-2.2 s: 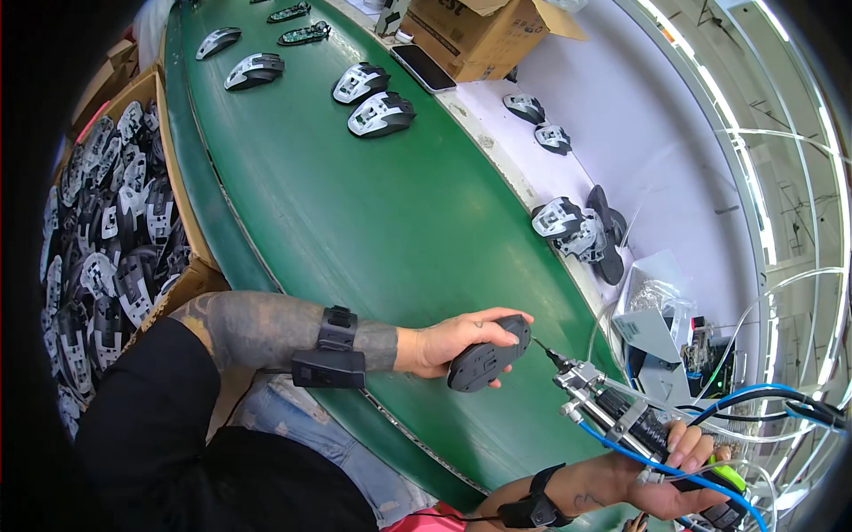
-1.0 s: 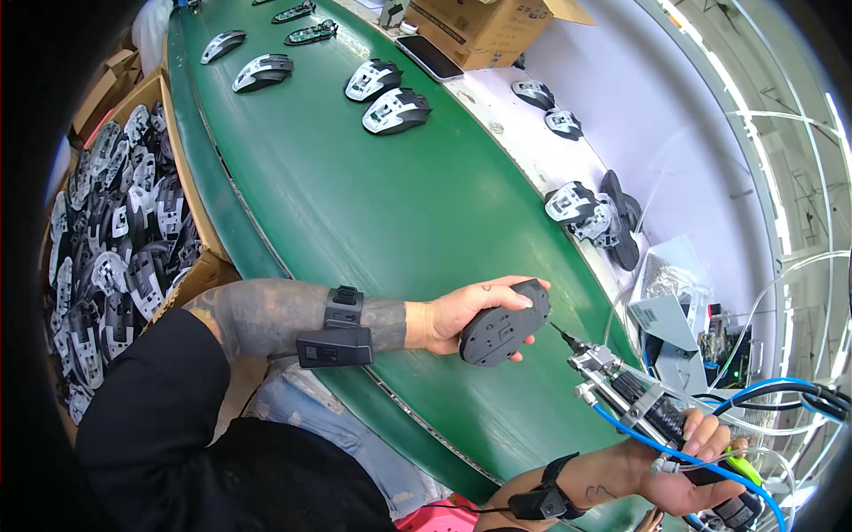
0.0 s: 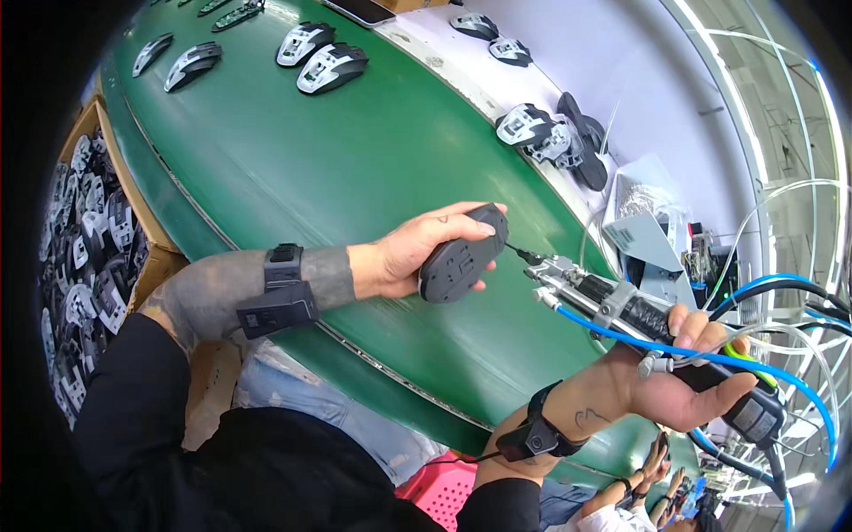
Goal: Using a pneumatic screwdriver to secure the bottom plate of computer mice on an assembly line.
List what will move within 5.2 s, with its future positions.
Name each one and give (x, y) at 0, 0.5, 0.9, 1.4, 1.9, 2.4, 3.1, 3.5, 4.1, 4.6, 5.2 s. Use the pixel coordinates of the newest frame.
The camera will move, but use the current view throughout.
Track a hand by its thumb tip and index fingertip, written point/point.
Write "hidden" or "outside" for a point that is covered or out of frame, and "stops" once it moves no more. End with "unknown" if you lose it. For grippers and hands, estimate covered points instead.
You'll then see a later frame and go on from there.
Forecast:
pneumatic screwdriver with blue hose: (639, 319) (613, 363) (598, 374) (609, 386) (595, 379) (640, 403) (676, 392) (655, 361) (657, 362) (653, 363) (641, 380)
black and silver computer mouse: (463, 254) (440, 225) (441, 233) (444, 241) (444, 244) (504, 272) stops
black and silver computer mouse: (332, 68) (332, 68) (332, 68) (332, 68) (332, 68) (332, 68) (463, 233) (464, 278) (458, 270) (447, 265) (444, 227)
left hand: (486, 230)/(503, 215) (475, 202)/(491, 190) (476, 207)/(499, 190) (482, 214)/(495, 196) (479, 219)/(496, 202) (468, 162)/(479, 119) (485, 185)/(507, 199) (484, 273)/(519, 248) (491, 255)/(507, 233) (489, 252)/(517, 233) (481, 218)/(498, 199)
right hand: (745, 395)/(743, 338) (733, 457)/(753, 385) (728, 462)/(738, 395) (738, 485)/(756, 418) (734, 484)/(748, 410) (744, 422)/(754, 366) (747, 425)/(742, 380) (739, 436)/(731, 387) (740, 444)/(744, 390) (740, 440)/(750, 387) (737, 464)/(760, 404)

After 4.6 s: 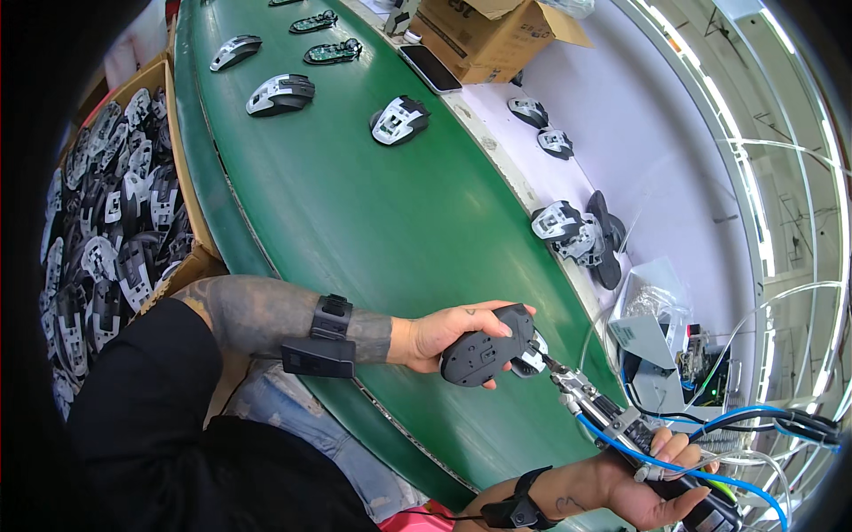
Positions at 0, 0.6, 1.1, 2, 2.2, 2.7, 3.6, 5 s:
pneumatic screwdriver with blue hose: (632, 439) (620, 452) (589, 443) hidden hidden hidden (568, 450) hidden
black and silver computer mouse: (486, 347) (482, 311) (484, 310) hidden hidden hidden (483, 330) hidden
left hand: (505, 331)/(530, 315) (502, 300)/(517, 282) (500, 293)/(519, 270) (511, 289)/(518, 280) (512, 291)/(521, 281) (512, 296)/(522, 287) (501, 315)/(518, 292) (512, 294)/(512, 244)
right hand: (703, 504)/(715, 460) (699, 523)/(722, 474) (674, 494)/(691, 470) (667, 429)/(670, 375) (671, 432)/(671, 381) (673, 452)/(666, 414) outside/(703, 487) (688, 437)/(674, 400)

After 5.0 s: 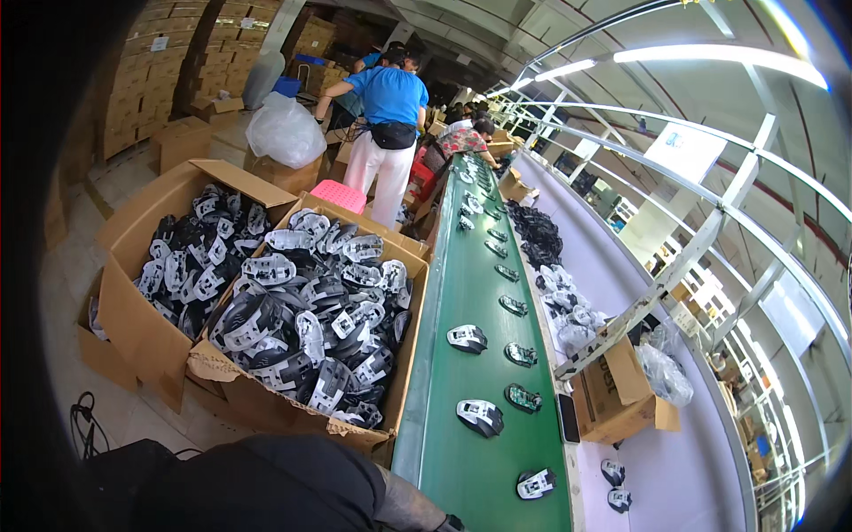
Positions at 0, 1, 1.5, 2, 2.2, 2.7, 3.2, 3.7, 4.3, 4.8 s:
black and silver computer mouse: (535, 484) outside outside outside outside outside outside outside outside outside

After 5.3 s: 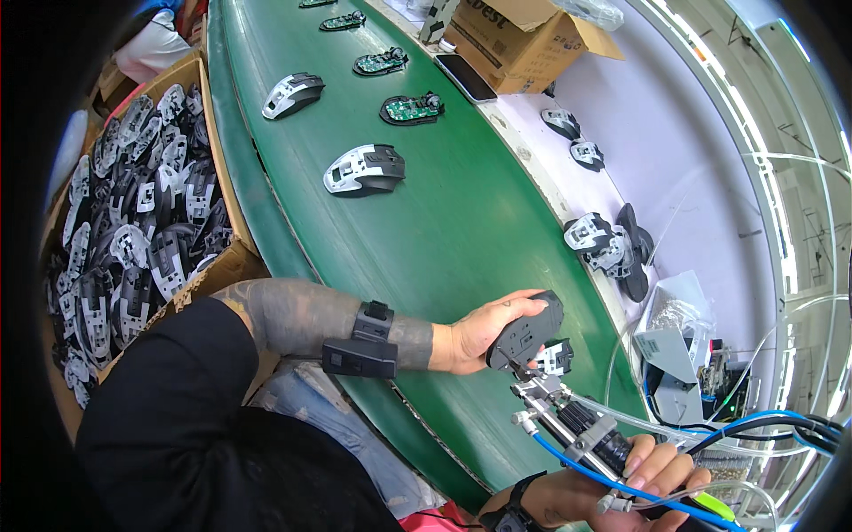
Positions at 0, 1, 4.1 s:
black and silver computer mouse: (524, 331) (540, 384) (540, 384)
black and silver computer mouse: (363, 169) (378, 124) (402, 117)
left hand: (540, 303)/(551, 300) (398, 144)/(411, 113) (429, 104)/(435, 84)
right hand: (679, 531)/(716, 474) (729, 503)/(741, 482) unknown

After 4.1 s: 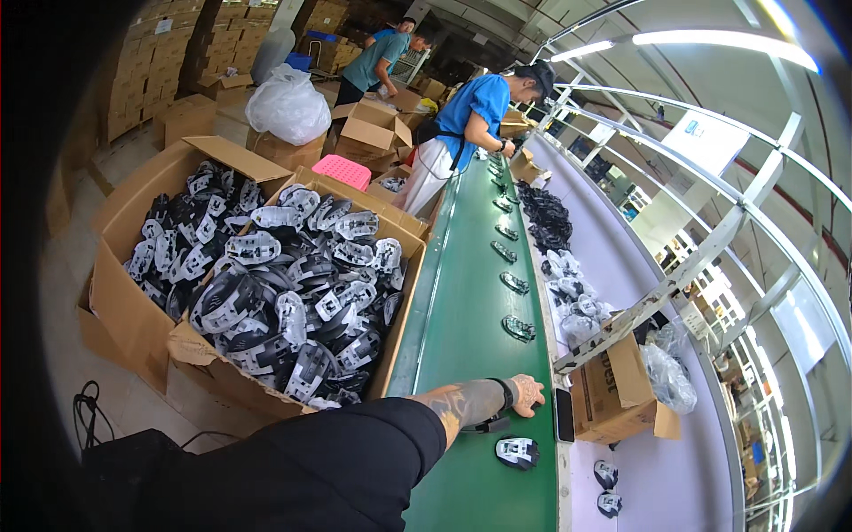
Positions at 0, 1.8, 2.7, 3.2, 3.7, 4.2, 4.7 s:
left hand: (531, 416)/(544, 402) outside outside outside outside outside outside

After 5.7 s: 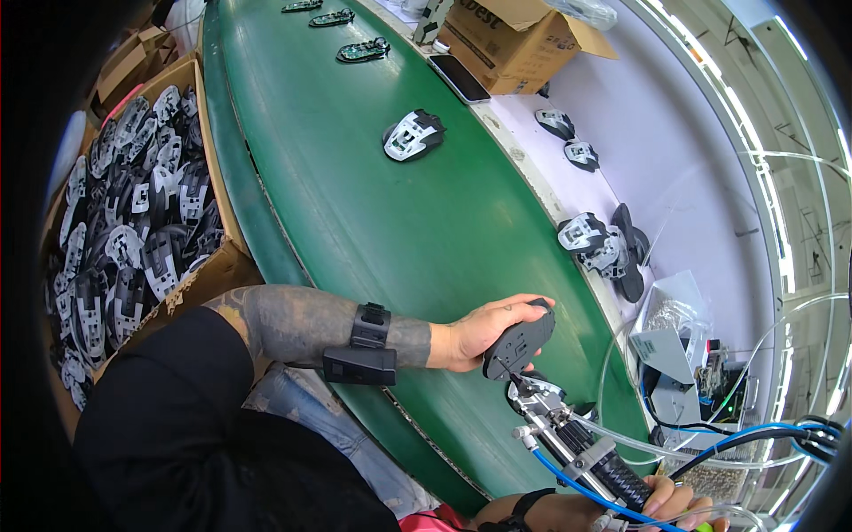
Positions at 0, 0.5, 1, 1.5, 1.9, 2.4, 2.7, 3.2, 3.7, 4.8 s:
pneumatic screwdriver with blue hose: (599, 465) (598, 462) (605, 466) (656, 477) (654, 467) (657, 469) (653, 470) (653, 463) (612, 458) (573, 422)
black and silver computer mouse: (413, 136) (413, 136) (428, 136) (536, 337) (527, 358) (524, 355) (521, 368) (519, 376) (520, 320) (521, 317)
black and silver computer mouse: (519, 340) (518, 344) (528, 315) stops
left hand: (541, 309)/(553, 307) (546, 315)/(557, 313) (447, 160)/(442, 125) (542, 292)/(564, 308) (542, 328)/(559, 331) (543, 331)/(556, 329) (540, 342)/(553, 340) (545, 358)/(561, 350) (537, 311)/(552, 284) (540, 303)/(548, 283)
right hand: outside/(734, 515) outside/(702, 519) outside/(735, 485) outside/(728, 517) outside/(737, 505) outside/(740, 506) outside/(738, 509) outside/(724, 501) outside/(732, 515) outside/(728, 525)

